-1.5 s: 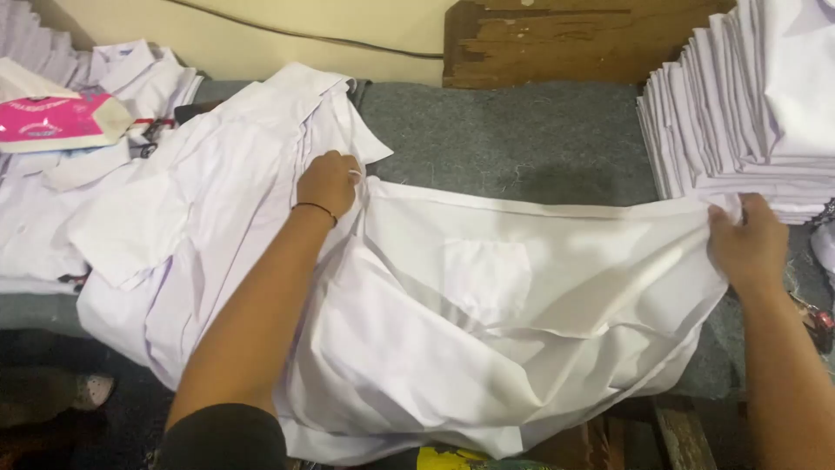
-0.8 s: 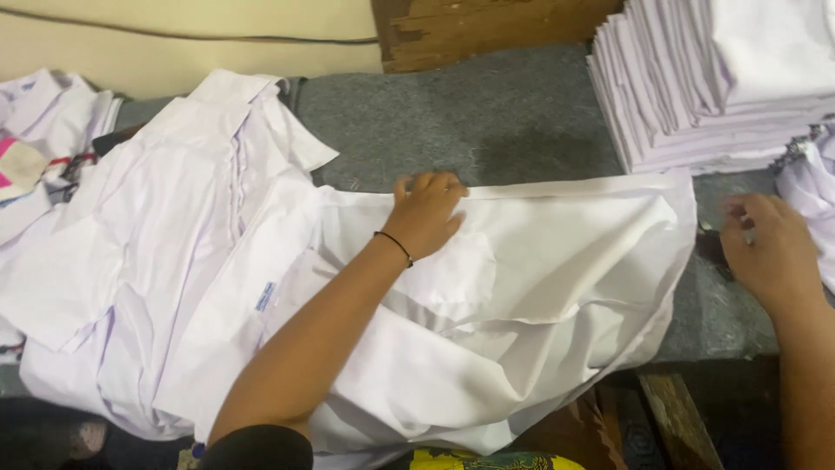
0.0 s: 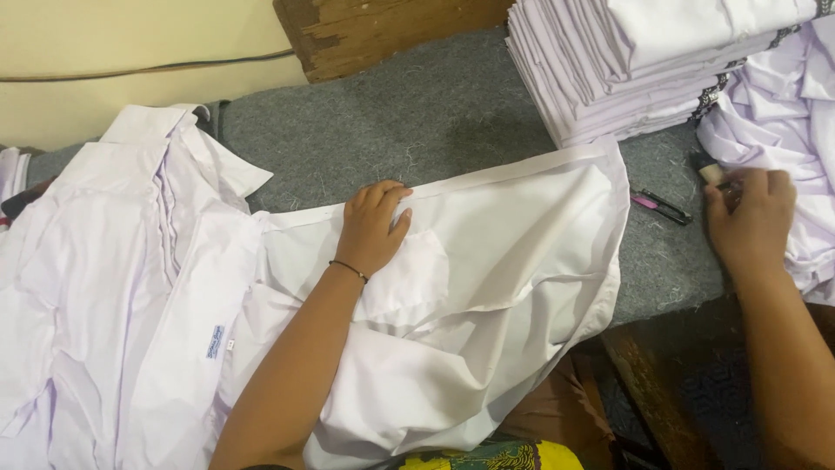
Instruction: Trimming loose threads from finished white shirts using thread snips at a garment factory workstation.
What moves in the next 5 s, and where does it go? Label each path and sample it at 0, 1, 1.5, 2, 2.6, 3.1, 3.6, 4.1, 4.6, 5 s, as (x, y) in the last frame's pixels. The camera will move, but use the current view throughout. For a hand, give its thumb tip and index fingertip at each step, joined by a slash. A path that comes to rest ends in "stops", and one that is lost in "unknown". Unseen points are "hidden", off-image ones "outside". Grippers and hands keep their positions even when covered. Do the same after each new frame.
white shirt with chest pocket: (407, 320) (400, 318) (412, 306) (407, 301) (408, 300) (417, 300) (418, 305) (405, 298) stops
black and pink thread snips: (660, 206) (600, 170) (390, 170) (403, 179) (437, 164) (433, 165) (374, 202) (379, 212) (379, 222) (377, 223)
left hand: (406, 212)/(410, 196) (346, 196)/(360, 186) (373, 202)/(371, 191) (368, 202)/(371, 190) (270, 235)/(272, 223) (255, 214)/(280, 202) (360, 257)/(361, 258) (345, 232)/(346, 238) stops
right hand: (713, 192)/(734, 179) (625, 149)/(620, 154) (388, 198)/(388, 183) (401, 195)/(401, 187) (433, 183)/(437, 187) (430, 176)/(429, 173) (383, 205)/(379, 221) (381, 224)/(378, 226) (386, 235)/(372, 230) (382, 235)/(370, 232)

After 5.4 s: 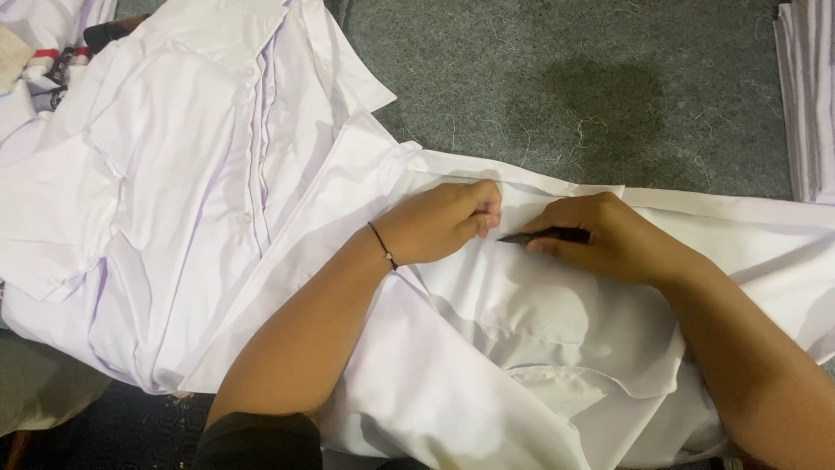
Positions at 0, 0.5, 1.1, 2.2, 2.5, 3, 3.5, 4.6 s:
black and pink thread snips: (543, 236) (558, 169) (536, 197) (525, 209) (520, 208) (518, 210) (536, 225) (560, 205)
left hand: (473, 213)/(483, 224) (448, 127)/(462, 89) (482, 183)/(486, 176) (484, 180)/(492, 186) (483, 176)/(493, 186) (483, 178)/(493, 185) (493, 199)/(494, 195) (503, 206)/(499, 177)
right hand: (536, 251)/(517, 235) (569, 173)/(554, 166) (547, 199)/(527, 203) (549, 201)/(517, 220) (543, 202)/(514, 217) (537, 207)/(509, 205) (543, 199)/(514, 240) (523, 216)/(533, 196)

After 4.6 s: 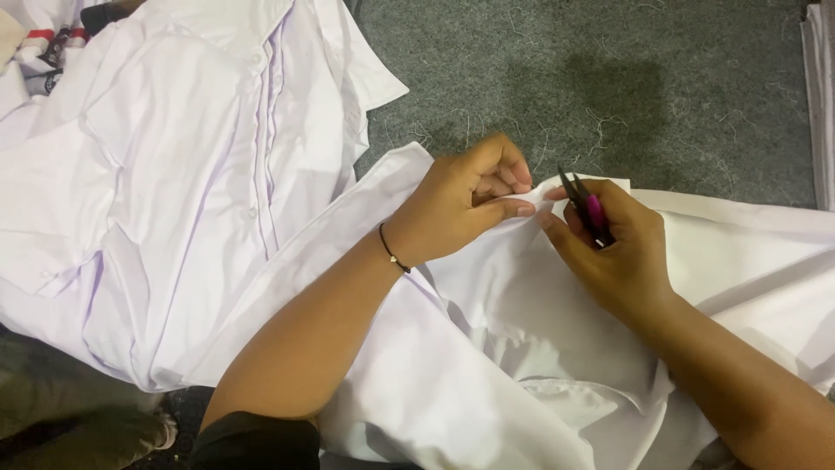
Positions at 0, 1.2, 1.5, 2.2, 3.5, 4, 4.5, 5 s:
black and pink thread snips: (587, 209) (592, 195) (587, 208) (564, 209) (571, 199) (562, 198) (573, 195) (564, 196)
left hand: (529, 208)/(525, 178) (528, 209)/(532, 197) (532, 209)/(538, 193) (530, 225)/(540, 188) (533, 196)/(537, 190) stops
right hand: (547, 219)/(558, 198) (580, 189)/(575, 196) (563, 196)/(557, 196) (549, 207)/(549, 208) (565, 198)/(561, 183) (558, 198)/(556, 188) (568, 189)/(568, 186) (560, 197)/(566, 189)

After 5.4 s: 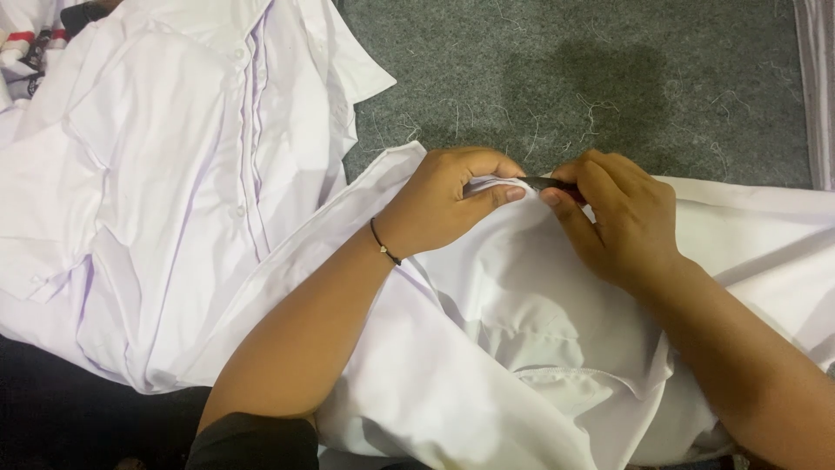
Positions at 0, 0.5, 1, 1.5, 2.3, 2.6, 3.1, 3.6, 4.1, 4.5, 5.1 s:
black and pink thread snips: (555, 185) (556, 186) (563, 187) (574, 179) (583, 187) (571, 178) (561, 187) (559, 186) (557, 186) (555, 187) (595, 170)
left hand: (520, 189)/(524, 180) (520, 187)/(524, 172) (520, 186)/(524, 174) (517, 187)/(524, 177) (522, 190)/(522, 171) (520, 187)/(522, 183) (518, 190)/(502, 163) (518, 188)/(503, 165) (521, 192)/(506, 170) (523, 193)/(507, 171) (518, 182)/(516, 167)
right hand: (549, 182)/(556, 179) (553, 185)/(557, 178) (557, 180)/(558, 179) (571, 184)/(571, 173) (545, 188)/(552, 173) (565, 183)/(565, 160) (552, 187)/(558, 173) (554, 189)/(559, 172) (549, 188)/(556, 177) (546, 187)/(556, 177) (591, 175)/(576, 155)

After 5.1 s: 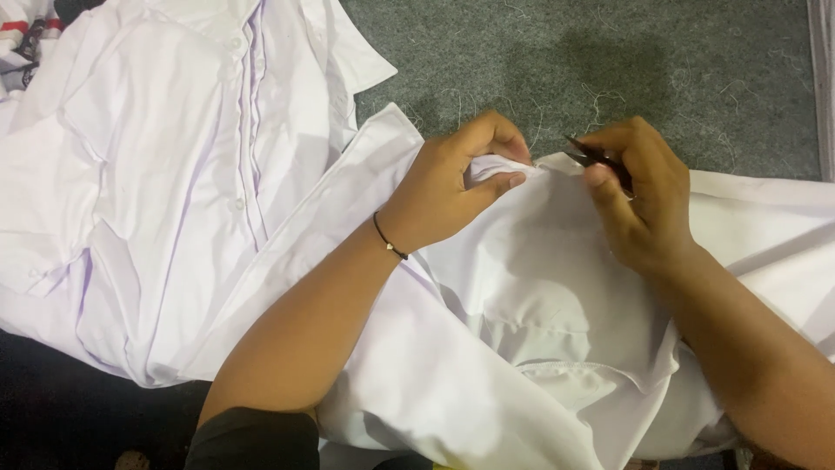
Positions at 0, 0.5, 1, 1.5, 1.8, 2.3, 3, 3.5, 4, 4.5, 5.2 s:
black and pink thread snips: (601, 162) (593, 184) (604, 192) (577, 187) (646, 125) (597, 160) (560, 178) (555, 178) (554, 179) (572, 171) (545, 183)
left hand: (521, 174)/(520, 158) (526, 181)/(533, 166) (518, 175)/(520, 165) (537, 186)/(519, 162) (522, 178)/(524, 165) (522, 175)/(522, 175) (524, 179)/(523, 171) (523, 180)/(521, 170) (524, 180)/(522, 174) (524, 180)/(522, 173) (522, 189)/(515, 175)
right hand: (597, 166)/(582, 146) (545, 181)/(562, 178) (566, 192)/(575, 190) (539, 187)/(533, 165) (612, 118)/(608, 138) (588, 173)/(587, 146) (550, 187)/(562, 161) (548, 182)/(566, 166) (549, 178)/(566, 171) (563, 173)/(579, 161) (540, 187)/(552, 170)

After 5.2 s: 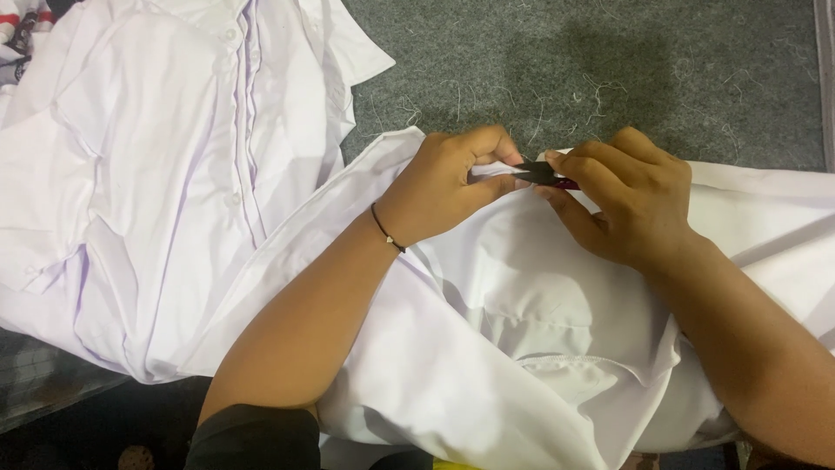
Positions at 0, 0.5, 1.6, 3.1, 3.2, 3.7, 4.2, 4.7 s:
black and pink thread snips: (547, 175) (540, 180) (540, 181) (537, 183) (538, 182) (541, 184) (583, 160) (613, 157)
left hand: (523, 182)/(516, 168) (520, 190)/(513, 176) (518, 191)/(514, 178) (521, 194)/(513, 178) (521, 195)/(513, 183) (519, 191)/(515, 181) (513, 158)/(526, 156) (434, 112)/(407, 30)
right hand: (541, 179)/(553, 162) (537, 182)/(548, 168) (537, 185)/(550, 170) (535, 185)/(548, 172) (533, 185)/(550, 171) (536, 183)/(546, 171) (553, 175)/(573, 133) (583, 156)/(587, 147)

